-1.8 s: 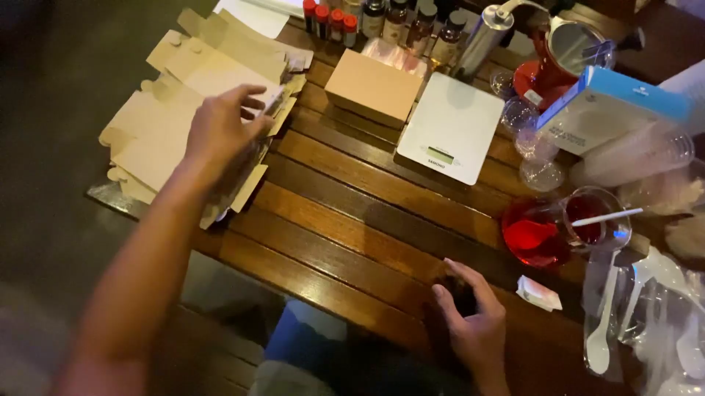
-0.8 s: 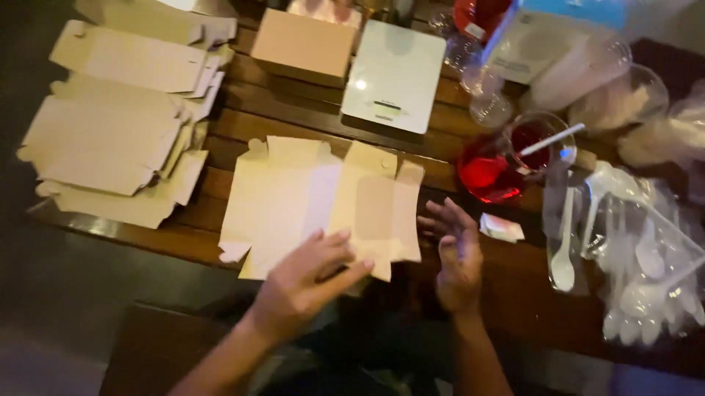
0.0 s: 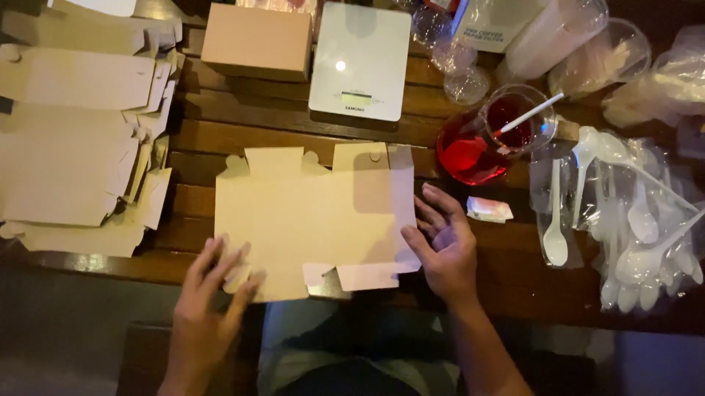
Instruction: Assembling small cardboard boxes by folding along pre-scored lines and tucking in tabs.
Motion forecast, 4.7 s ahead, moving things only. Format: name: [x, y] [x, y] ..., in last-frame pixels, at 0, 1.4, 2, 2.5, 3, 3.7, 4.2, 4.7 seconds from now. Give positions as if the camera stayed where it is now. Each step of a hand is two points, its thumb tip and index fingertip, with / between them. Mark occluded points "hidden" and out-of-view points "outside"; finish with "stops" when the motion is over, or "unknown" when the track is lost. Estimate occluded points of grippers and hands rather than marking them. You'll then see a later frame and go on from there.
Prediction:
flat die-cut cardboard box blank: [315, 220] [326, 212] [290, 195] [331, 235] [337, 233] [328, 235] [324, 239] [321, 236]
left hand: [254, 289]/[243, 251] [295, 166]/[272, 93] [347, 315]/[367, 298] [326, 249]/[316, 208] [316, 234]/[290, 182] [316, 233]/[283, 175] [312, 236]/[269, 170] [279, 329]/[259, 261]
right hand: [405, 231]/[426, 195] [402, 153]/[404, 117] [458, 199]/[454, 204] [421, 238]/[412, 221] [376, 264]/[395, 207] [367, 247]/[380, 210] [288, 210]/[274, 170] [282, 214]/[269, 169]

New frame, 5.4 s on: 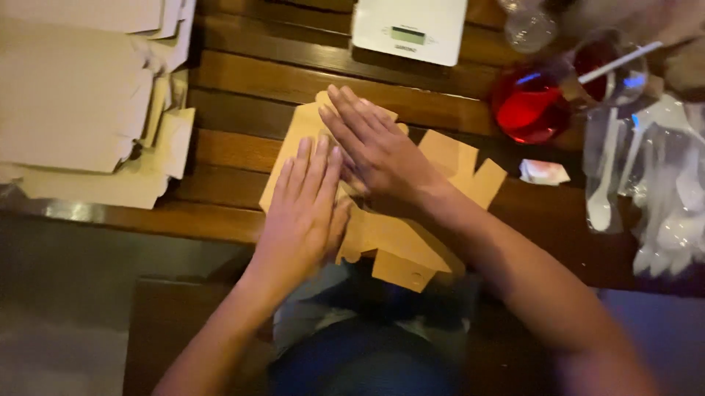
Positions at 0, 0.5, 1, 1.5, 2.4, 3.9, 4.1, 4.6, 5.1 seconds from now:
flat die-cut cardboard box blank: [374, 192] [383, 189] [373, 171] [365, 171] [355, 169] [371, 176] [372, 183] [486, 182] [435, 189]
left hand: [349, 201]/[338, 152] [382, 222]/[348, 147] [363, 217]/[336, 155] [364, 209]/[350, 162] [342, 174]/[298, 113] [372, 260]/[421, 232] [384, 267]/[417, 241] [415, 228]/[421, 201] [332, 131]/[341, 121]
right hand: [331, 159]/[321, 110] [432, 237]/[427, 178] [436, 200]/[434, 161] [399, 226]/[401, 183] [384, 211]/[394, 143] [454, 193]/[477, 154] [488, 190]/[502, 159] [575, 214]/[590, 165] [566, 231]/[547, 205]

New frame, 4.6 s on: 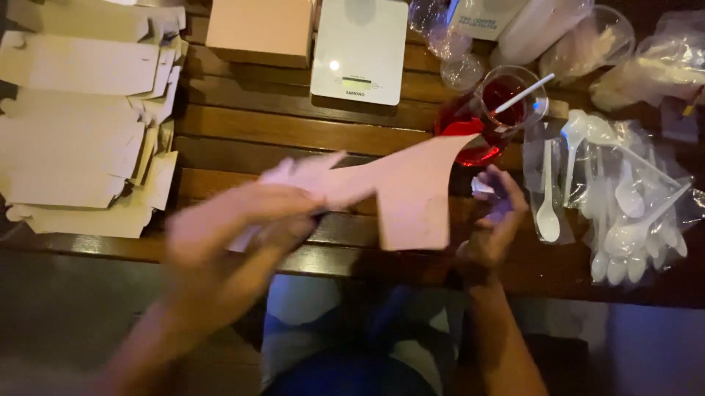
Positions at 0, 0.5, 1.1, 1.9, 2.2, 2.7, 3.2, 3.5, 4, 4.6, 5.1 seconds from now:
flat die-cut cardboard box blank: [352, 187] [370, 207] [346, 215] [346, 219] [342, 219] [344, 228] stops
left hand: [309, 228]/[311, 207] [261, 161]/[274, 154] [293, 190]/[275, 144] [318, 149]/[335, 120] [315, 143]/[333, 119] [299, 168]/[318, 162] [336, 198]/[340, 172] [340, 204]/[340, 172] [322, 199]/[329, 175] [338, 195]/[336, 171] [364, 212]/[352, 168]
right hand: [489, 219]/[504, 178] [513, 242]/[491, 219] [422, 220]/[441, 191] [386, 154]/[373, 129] [384, 145]/[379, 137] [384, 173]/[381, 170] [375, 179]/[375, 174] [363, 170]/[363, 166] [341, 167]/[338, 159] [381, 169]/[376, 161] [387, 170]/[382, 161]

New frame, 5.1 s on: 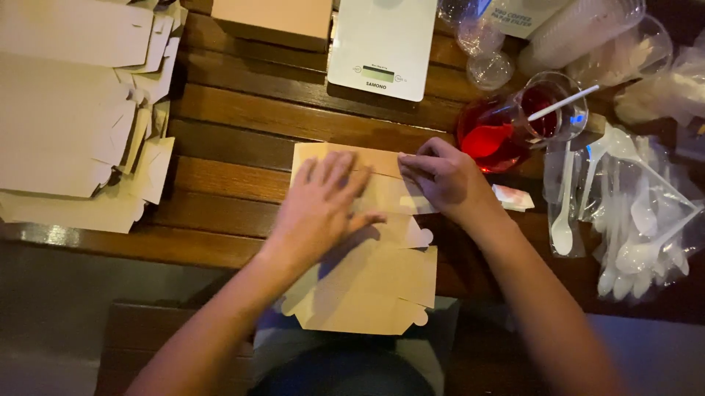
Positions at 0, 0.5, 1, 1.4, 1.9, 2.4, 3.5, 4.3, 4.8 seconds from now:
left hand: [382, 219]/[372, 170] [357, 218]/[342, 162] [357, 221]/[340, 160] [356, 219]/[338, 160] [386, 223]/[370, 162] [364, 217]/[347, 159] [342, 174]/[344, 145] [351, 167]/[348, 137] [340, 181]/[369, 151]
right hand: [404, 172]/[400, 163] [359, 169]/[355, 161] [401, 176]/[399, 167] [341, 160]/[333, 155] [410, 178]/[407, 168] [411, 173]/[407, 166] [405, 172]/[415, 167] [402, 173]/[406, 148] [408, 182]/[408, 176]

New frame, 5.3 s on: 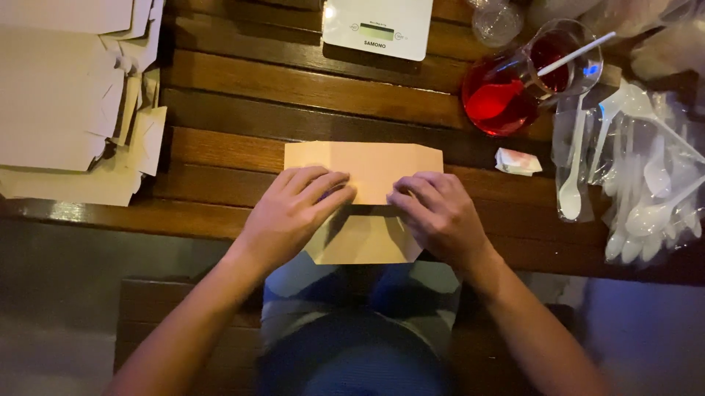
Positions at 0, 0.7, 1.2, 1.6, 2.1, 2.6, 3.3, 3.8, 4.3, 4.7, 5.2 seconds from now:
left hand: [337, 199]/[351, 189] [343, 202]/[343, 167] [346, 204]/[336, 165] [342, 205]/[336, 146] [347, 204]/[310, 130] [341, 204]/[294, 126] [339, 205]/[305, 133] [342, 203]/[302, 132] [341, 207]/[315, 139] [410, 236]/[396, 164] [365, 227]/[330, 155]
right hand: [397, 201]/[390, 196] [389, 207]/[388, 199] [366, 185]/[351, 172] [359, 189]/[346, 165] [374, 191]/[366, 169] [369, 191]/[362, 168] [337, 178]/[325, 159] [372, 190]/[369, 162] [374, 194]/[367, 159] [394, 194]/[393, 165] [388, 193]/[385, 162]

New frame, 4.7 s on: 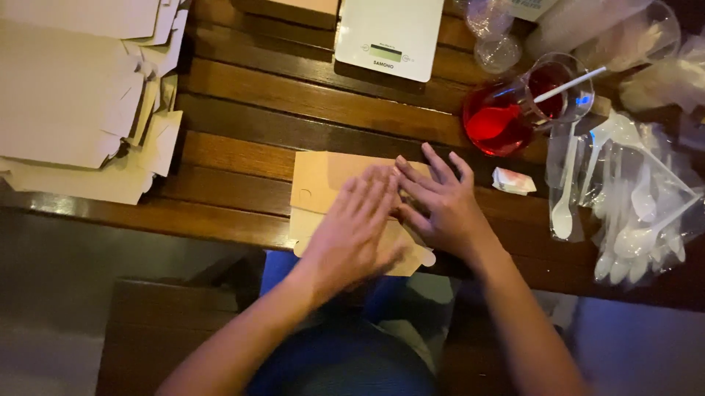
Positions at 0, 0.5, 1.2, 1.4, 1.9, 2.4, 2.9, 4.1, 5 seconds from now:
flat die-cut cardboard box blank: [363, 211] [364, 213] [364, 212] [365, 212] [363, 216] [360, 212] [366, 188] [374, 179] [373, 177]
left hand: [410, 248]/[399, 179] [367, 238]/[336, 168] [371, 244]/[336, 166] [372, 245]/[337, 166] [368, 251]/[332, 161] [360, 249]/[291, 155] [363, 250]/[318, 157] [281, 232]/[308, 184] [289, 222]/[314, 206]
right hand: [395, 207]/[395, 180] [390, 206]/[388, 176] [405, 213]/[411, 175] [406, 213]/[410, 177] [383, 235]/[382, 187] [406, 203]/[398, 185] [389, 145]/[387, 122] [429, 220]/[415, 197] [429, 246]/[417, 206]

